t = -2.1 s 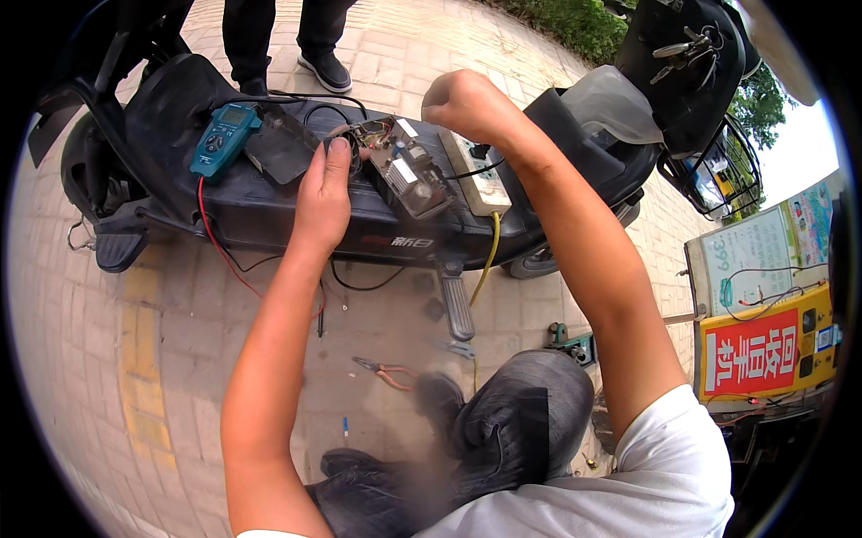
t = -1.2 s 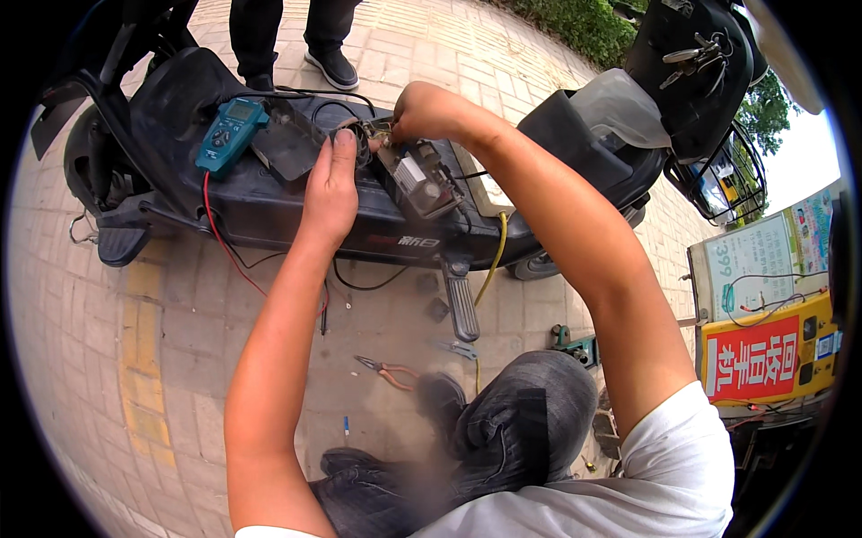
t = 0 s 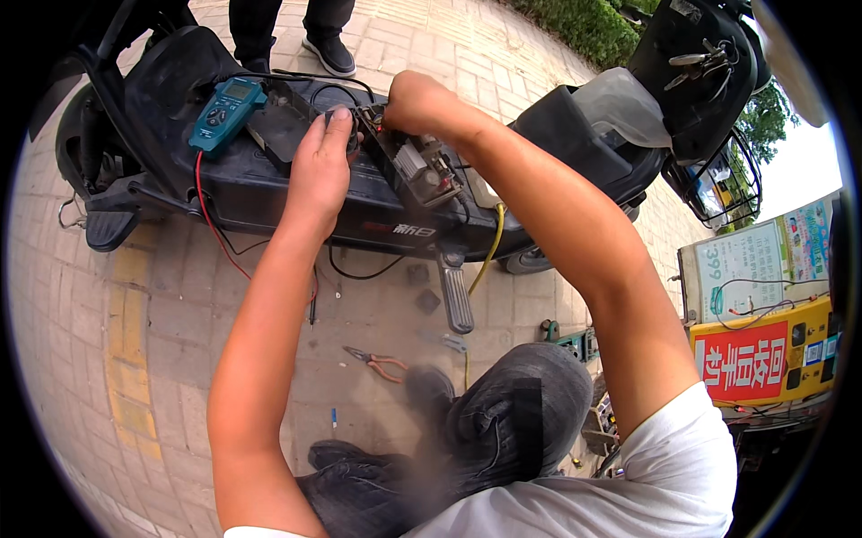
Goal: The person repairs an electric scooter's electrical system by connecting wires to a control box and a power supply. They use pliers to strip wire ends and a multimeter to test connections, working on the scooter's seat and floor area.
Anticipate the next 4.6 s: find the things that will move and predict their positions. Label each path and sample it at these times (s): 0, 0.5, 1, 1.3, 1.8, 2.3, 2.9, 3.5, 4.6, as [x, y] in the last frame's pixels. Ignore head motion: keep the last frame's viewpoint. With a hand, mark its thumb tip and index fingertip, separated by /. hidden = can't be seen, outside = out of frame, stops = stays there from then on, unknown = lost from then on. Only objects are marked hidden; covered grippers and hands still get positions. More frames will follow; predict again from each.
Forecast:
small black cooling fan with wires: [346, 132] [346, 148] [346, 164] stops
left hand: [339, 109]/[358, 109] [350, 128]/[348, 114] [357, 127]/[371, 103] [368, 135]/[379, 112] [372, 138]/[382, 116] stops
right hand: [391, 120]/[394, 115] [390, 121]/[395, 115] [389, 123]/[401, 120] [397, 132]/[406, 126] [399, 137]/[411, 131] [405, 138]/[414, 134] [407, 133]/[415, 131] [412, 138]/[417, 138] [414, 140]/[409, 139]

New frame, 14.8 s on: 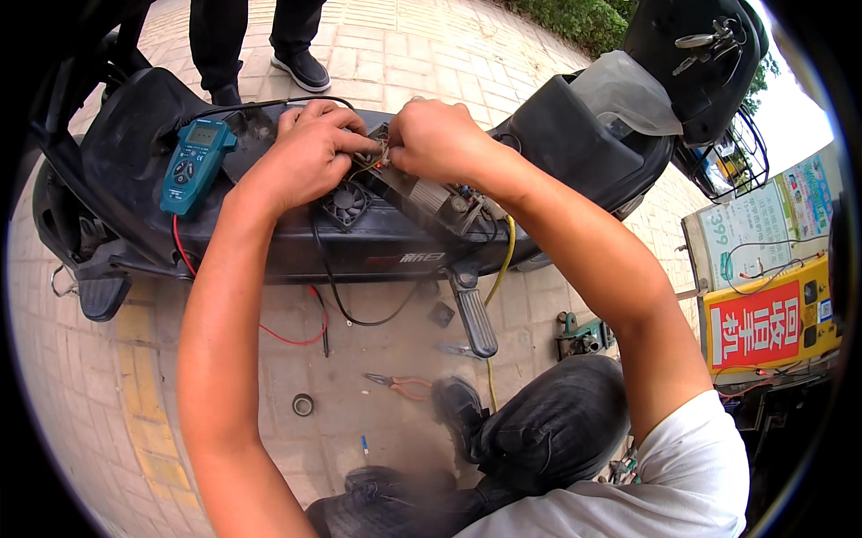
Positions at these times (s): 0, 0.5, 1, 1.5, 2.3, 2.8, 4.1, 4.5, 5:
small black cooling fan with wires: [346, 203] [346, 203] [346, 203] [346, 203] [346, 203] [346, 203] hidden [466, 368] [431, 336]
left hand: [334, 161]/[368, 149] [335, 158]/[368, 147] [335, 158]/[367, 149] [337, 158]/[370, 147] [335, 157]/[370, 148] [334, 158]/[368, 149] [367, 190]/[371, 163] [368, 198]/[380, 161] [358, 208]/[381, 174]
right hand: [402, 154]/[404, 148] [395, 154]/[398, 149] [390, 158]/[397, 150] [397, 154]/[399, 146] [398, 149]/[399, 141] [395, 156]/[403, 149] [442, 275]/[433, 261] [485, 349]/[470, 331] [467, 358]/[459, 337]

